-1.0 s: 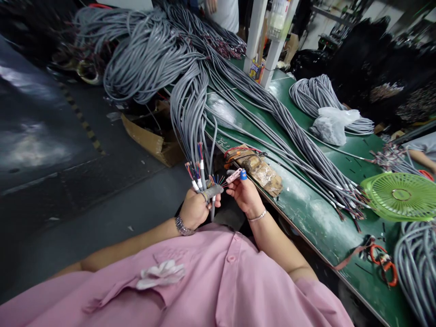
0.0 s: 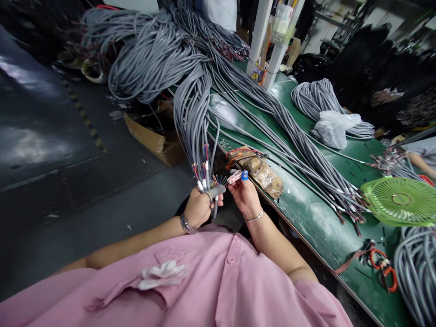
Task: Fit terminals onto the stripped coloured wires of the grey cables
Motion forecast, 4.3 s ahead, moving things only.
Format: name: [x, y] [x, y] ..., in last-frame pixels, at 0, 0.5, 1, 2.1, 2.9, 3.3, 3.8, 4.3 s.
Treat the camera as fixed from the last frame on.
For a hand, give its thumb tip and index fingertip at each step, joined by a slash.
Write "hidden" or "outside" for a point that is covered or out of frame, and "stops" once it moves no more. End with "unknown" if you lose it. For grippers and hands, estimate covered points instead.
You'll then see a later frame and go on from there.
bunch of grey cables with stripped coloured wires: [207, 185] [205, 188] [210, 194] [206, 184] [206, 187] [205, 185] [208, 187] [201, 186]
left hand: [223, 188]/[220, 189] [221, 192]/[218, 191] [224, 202]/[221, 204] [222, 188]/[221, 191] [220, 191]/[220, 194] [221, 189]/[221, 190] [224, 190]/[222, 191] [218, 186]/[215, 187]
right hand: [245, 171]/[236, 176] [247, 175]/[232, 180] [223, 193]/[224, 194] [248, 174]/[233, 178] [249, 173]/[234, 177] [243, 176]/[238, 181] [244, 172]/[237, 177] [243, 174]/[236, 177]

